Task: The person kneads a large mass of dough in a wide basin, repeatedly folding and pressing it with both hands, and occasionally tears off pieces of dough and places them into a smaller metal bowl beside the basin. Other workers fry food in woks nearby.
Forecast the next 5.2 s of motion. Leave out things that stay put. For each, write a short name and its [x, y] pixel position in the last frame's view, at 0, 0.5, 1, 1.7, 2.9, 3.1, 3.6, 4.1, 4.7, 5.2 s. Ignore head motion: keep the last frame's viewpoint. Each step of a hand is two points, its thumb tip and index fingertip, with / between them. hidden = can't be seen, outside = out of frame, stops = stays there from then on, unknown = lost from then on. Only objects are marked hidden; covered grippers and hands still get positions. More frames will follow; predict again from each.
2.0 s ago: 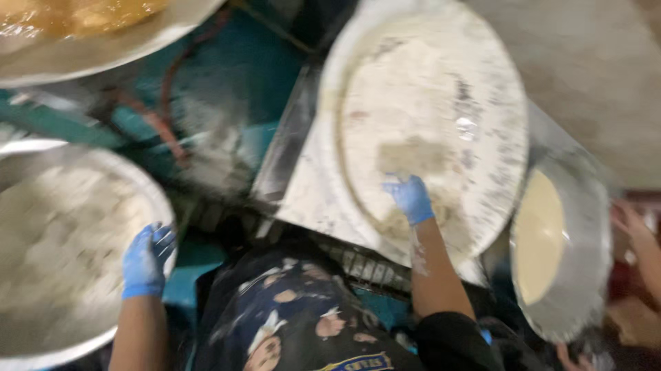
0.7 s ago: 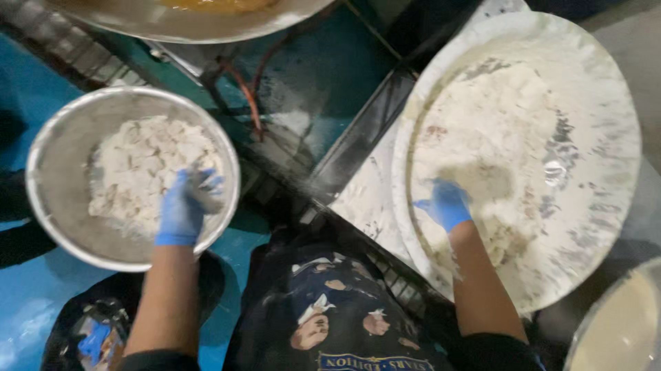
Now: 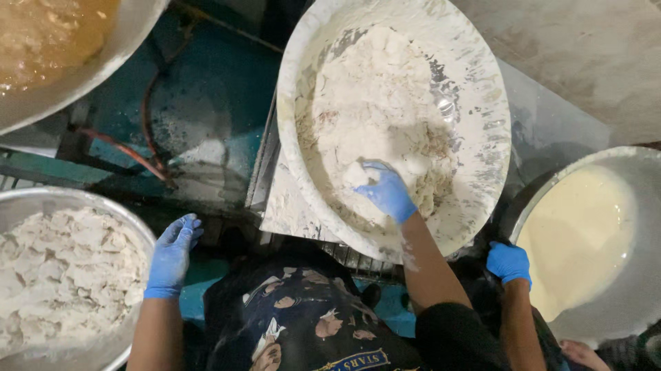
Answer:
large floury dough mass: [380, 122] [378, 124] [379, 118] [391, 117] [377, 125] [376, 123] [365, 120] [365, 120] [393, 116] [385, 122]
flour-coated piece: hidden [413, 170] [360, 178] [89, 279] hidden hidden hidden hidden hidden hidden
flour-coated piece: hidden hidden hidden hidden hidden [411, 164] [256, 197] [99, 268] hidden hidden
left hand: [190, 224]/[194, 216] [237, 197]/[239, 187] [294, 183]/[319, 188] [66, 273]/[82, 269] [205, 213]/[213, 208] [223, 205]/[229, 198] [228, 194]/[247, 189] [101, 259]/[97, 252] [157, 238]/[170, 235] [143, 245]/[155, 237]
right hand: [355, 191]/[359, 173] [394, 175]/[393, 167] [361, 185]/[360, 173] [355, 174]/[358, 152] [400, 165]/[401, 157] [411, 170]/[407, 158] [279, 216]/[271, 205] [349, 144]/[343, 138] [344, 176]/[346, 164] [352, 192]/[349, 186]

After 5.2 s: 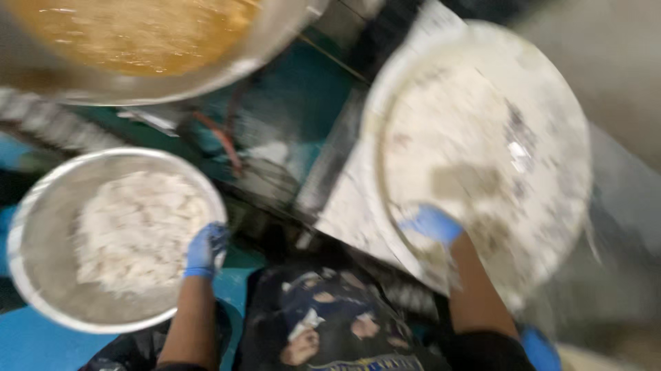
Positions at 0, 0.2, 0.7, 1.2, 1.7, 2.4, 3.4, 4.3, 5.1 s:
large floury dough mass: [449, 160] [450, 156] [450, 157] [445, 156] [445, 156] [458, 157] [437, 164] [451, 167] [444, 162]
flour-coated piece: hidden hidden [453, 199] [441, 191] [272, 217] [145, 274] hidden hidden hidden
left hand: [213, 223]/[223, 218] [217, 221]/[228, 218] [241, 208]/[248, 204] [268, 208]/[278, 203] [250, 215]/[271, 202] [153, 263]/[139, 260] [292, 197]/[298, 190] [385, 211]/[379, 193] [388, 191]/[367, 174]
right hand: [402, 219]/[400, 213] [425, 212]/[423, 205] [432, 210]/[439, 190] [436, 198]/[432, 187] [329, 205]/[321, 196] [411, 204]/[413, 199] [484, 224]/[484, 210] [434, 238]/[438, 231] [412, 205]/[396, 210]

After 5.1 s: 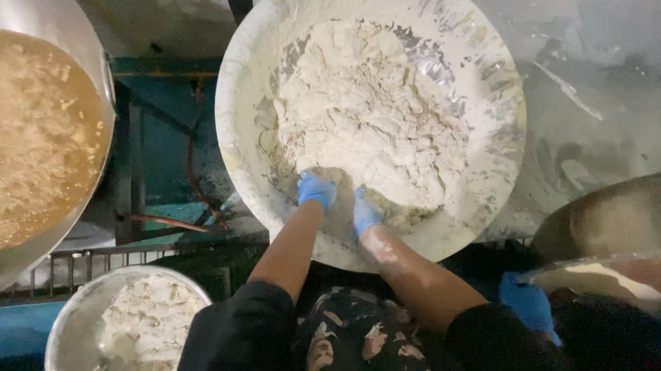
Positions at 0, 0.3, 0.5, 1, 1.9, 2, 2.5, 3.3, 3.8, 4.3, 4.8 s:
clump of flour-coated pieces: hidden hidden hidden hidden hidden [332, 139] [334, 149] [358, 191] [319, 195] [320, 204] [360, 192]
left hand: [336, 176]/[311, 170] [345, 177]/[343, 178] [342, 179]/[339, 174] [365, 113]/[359, 105] [337, 147]/[325, 131] [332, 148]/[324, 136] [326, 155]/[322, 157] [367, 191]/[367, 192] [306, 188]/[317, 176] [308, 207]/[315, 198] [340, 213]/[338, 186]
right hand: [362, 178]/[357, 188] [363, 181]/[342, 188] [360, 174]/[336, 172] [403, 110]/[397, 100] [382, 155]/[398, 127] [378, 162]/[393, 127] [384, 155]/[389, 148] [410, 157]/[410, 155] [340, 191]/[336, 181] [335, 198]/[323, 185] [377, 182]/[374, 166]

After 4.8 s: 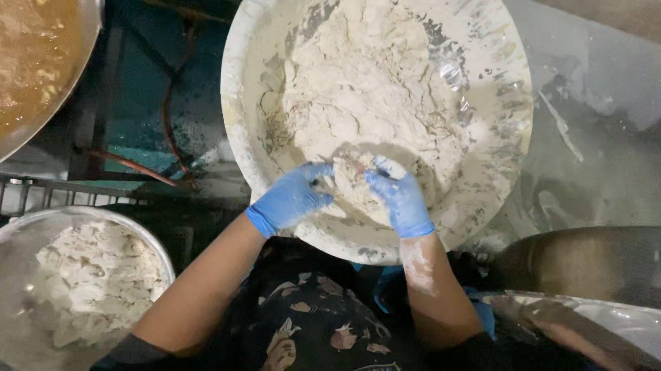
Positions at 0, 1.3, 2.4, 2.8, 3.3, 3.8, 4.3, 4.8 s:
large floury dough mass: [367, 98] [374, 99] [369, 101] [369, 101] [369, 101] [382, 100] [378, 102] [378, 110]
clump of flour-coated pieces: [352, 181] [313, 145] [303, 157] [59, 259] hidden hidden hidden hidden
left hand: [328, 198]/[332, 170] [292, 135]/[305, 124] [283, 156]/[296, 147] [50, 267]/[61, 267] [307, 188]/[302, 175] [356, 136]/[353, 97] [294, 170]/[295, 167] [317, 181]/[312, 170]
right hand: [371, 174]/[370, 158] [315, 195]/[310, 171] [411, 139]/[392, 138] [409, 131]/[393, 138] [353, 217]/[357, 201] [358, 184]/[369, 156] [350, 187]/[343, 174] [390, 167]/[399, 145]

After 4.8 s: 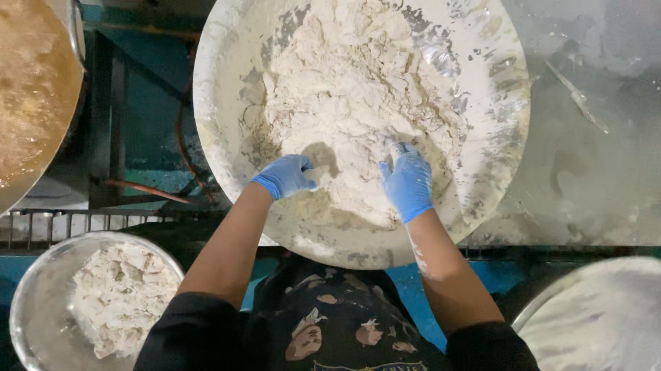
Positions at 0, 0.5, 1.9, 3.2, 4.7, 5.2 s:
clump of flour-coated pieces: hidden [328, 157] [360, 157] [284, 134] [308, 162] [316, 162]
left hand: [313, 186]/[307, 175] [328, 165]/[318, 154] [372, 176]/[368, 166] [289, 140]/[283, 133] [278, 164]/[297, 153] [315, 167]/[312, 159]
right hand: [382, 165]/[389, 142] [384, 136]/[390, 124] [430, 113]/[429, 105] [345, 175]/[344, 171] [335, 170]/[332, 146] [385, 137]/[379, 131]

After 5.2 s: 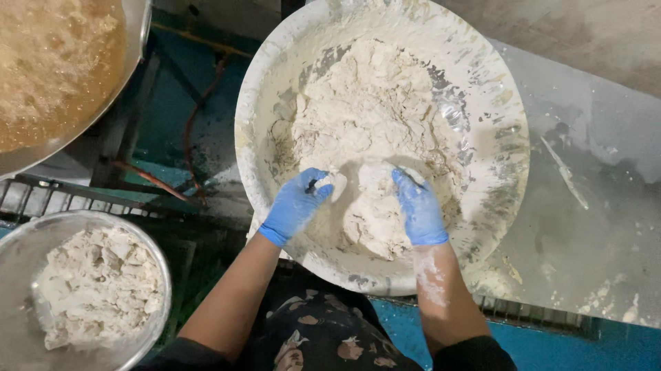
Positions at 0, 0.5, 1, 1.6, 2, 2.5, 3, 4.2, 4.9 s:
clump of flour-coated pieces: [330, 184] [323, 184] [188, 206] [43, 310] hidden hidden hidden hidden hidden
flour-coated piece: hidden hidden hidden hidden hidden hidden hidden [318, 174] [323, 195]
left hand: [330, 189]/[327, 181] [315, 184]/[327, 172] [158, 218]/[176, 191] [36, 295]/[38, 305] [173, 202]/[172, 194] [323, 200]/[317, 171] [325, 138]/[323, 175] [319, 171]/[320, 173] [309, 201]/[321, 187]
right hand: [398, 174]/[392, 168] [340, 210]/[337, 192] [385, 178]/[375, 173] [369, 194]/[366, 192] [364, 236]/[364, 216] [326, 200]/[325, 196] [363, 164]/[346, 162] [329, 216]/[330, 209] [380, 201]/[376, 186]

